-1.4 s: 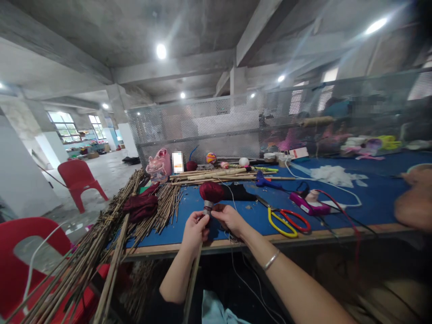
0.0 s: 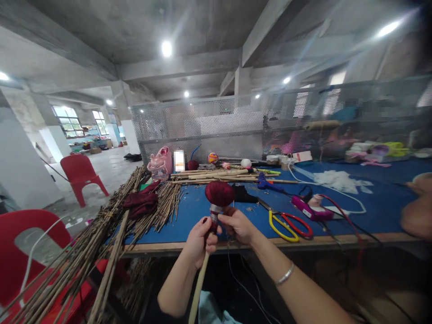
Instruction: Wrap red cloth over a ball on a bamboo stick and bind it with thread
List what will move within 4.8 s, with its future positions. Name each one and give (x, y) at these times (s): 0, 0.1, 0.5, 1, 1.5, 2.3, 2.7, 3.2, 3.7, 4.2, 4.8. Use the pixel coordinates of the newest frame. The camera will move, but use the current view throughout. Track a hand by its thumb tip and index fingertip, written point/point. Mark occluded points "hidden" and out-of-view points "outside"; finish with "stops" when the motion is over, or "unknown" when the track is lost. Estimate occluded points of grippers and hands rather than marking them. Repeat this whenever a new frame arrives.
left hand: (212, 215)/(214, 220) (212, 212)/(216, 220) (217, 217)/(211, 210) (214, 217)/(212, 216) (216, 218)/(210, 215) (216, 219)/(210, 215) (216, 218)/(209, 214) (216, 217)/(217, 223) (212, 213)/(210, 216) (211, 213)/(208, 215) (209, 215)/(208, 219)
right hand: (217, 214)/(214, 213) (215, 213)/(215, 215) (212, 213)/(209, 214) (212, 214)/(213, 214) (214, 215)/(216, 218) (215, 215)/(218, 218) (215, 214)/(218, 217) (216, 214)/(216, 216) (215, 213)/(216, 214) (216, 218)/(220, 221) (211, 217)/(210, 213)

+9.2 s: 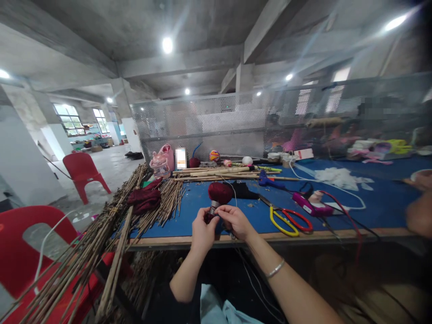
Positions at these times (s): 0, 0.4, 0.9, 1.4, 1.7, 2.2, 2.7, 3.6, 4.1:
bamboo stick with red cloth-covered ball: (220, 194) (219, 193) (218, 192) (215, 192) (219, 193) (217, 192) (213, 192) (217, 198) (256, 246)
left hand: (218, 216)/(213, 209) (217, 215)/(211, 209) (217, 215)/(211, 209) (214, 212)/(207, 211) (213, 211)/(212, 214) (216, 214)/(211, 211) (212, 211)/(208, 211) (215, 223)/(212, 219) (227, 262)/(229, 260)
right hand: (218, 211)/(216, 213) (216, 211)/(215, 213) (217, 210)/(216, 212) (213, 210)/(215, 209) (214, 210)/(214, 212) (215, 210)/(215, 209) (215, 210)/(218, 213) (211, 216)/(210, 217) (222, 220)/(224, 217)

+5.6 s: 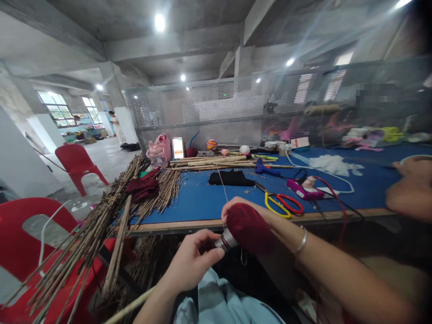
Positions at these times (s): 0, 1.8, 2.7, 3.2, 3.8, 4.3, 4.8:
bamboo stick with red cloth-covered ball: (247, 229) (251, 238) (224, 205) (274, 269) (234, 217) stops
thin white thread: (225, 194) hidden (223, 236) (236, 254) (246, 201) (235, 193) (225, 243)
left hand: (224, 250)/(225, 243) (222, 251)/(224, 254) (214, 233)/(213, 227) (238, 278)/(240, 268) (218, 246)/(219, 232) stops

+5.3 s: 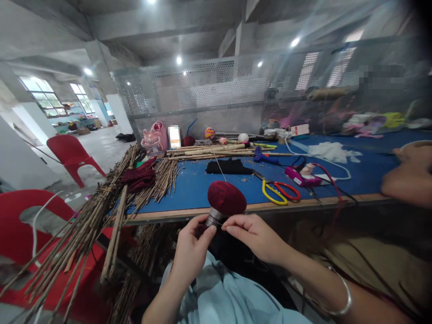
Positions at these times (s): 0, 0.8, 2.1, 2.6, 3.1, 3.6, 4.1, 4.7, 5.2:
bamboo stick with red cloth-covered ball: (225, 200) (224, 197) (219, 195) (260, 228) (223, 196) (224, 200) (261, 236) (219, 193) (215, 194)
thin white thread: (220, 225) (217, 174) (217, 224) (222, 220) (231, 179) (219, 224) (226, 226) (213, 217) (212, 222)
left hand: (216, 227)/(214, 219) (216, 225)/(213, 214) (211, 222)/(208, 214) (231, 253)/(229, 239) (212, 227)/(214, 216) (214, 226)/(211, 218) (231, 257)/(227, 243) (208, 222)/(207, 214) (209, 222)/(207, 217)
right hand: (226, 227)/(223, 234) (216, 218)/(210, 215) (228, 232)/(220, 232) (220, 215)/(222, 213) (228, 219)/(227, 223) (220, 225)/(219, 234) (221, 218)/(223, 219) (225, 222)/(223, 229) (214, 224)/(214, 229)

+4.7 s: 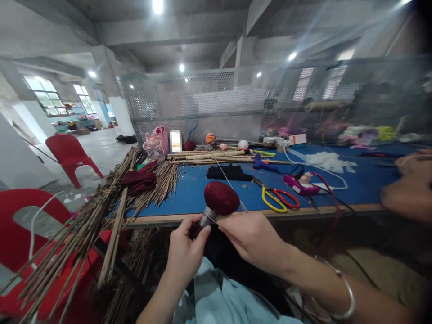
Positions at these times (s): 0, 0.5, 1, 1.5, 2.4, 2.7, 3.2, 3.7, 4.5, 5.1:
bamboo stick with red cloth-covered ball: (221, 198) (217, 200) (222, 203) (239, 224) (210, 195) (212, 196) (240, 219) (235, 218) (219, 199) (214, 194)
thin white thread: (215, 222) (214, 228) (218, 229) (217, 218) (214, 222) (231, 207) (223, 187) (218, 172) (214, 223) (216, 217)
left hand: (210, 228)/(209, 219) (211, 227)/(208, 222) (214, 231)/(210, 225) (220, 250)/(219, 241) (203, 224)/(199, 217) (207, 224)/(203, 220) (219, 245)/(217, 239) (217, 236)/(217, 228) (211, 226)/(209, 219) (209, 228)/(209, 226)
right hand: (227, 228)/(224, 235) (215, 229)/(215, 235) (221, 231)/(218, 236) (218, 207)/(218, 209) (222, 227)/(216, 230) (221, 223)/(221, 231) (224, 216)/(230, 215) (217, 212)/(216, 213) (218, 225)/(217, 235) (218, 223)/(217, 227)

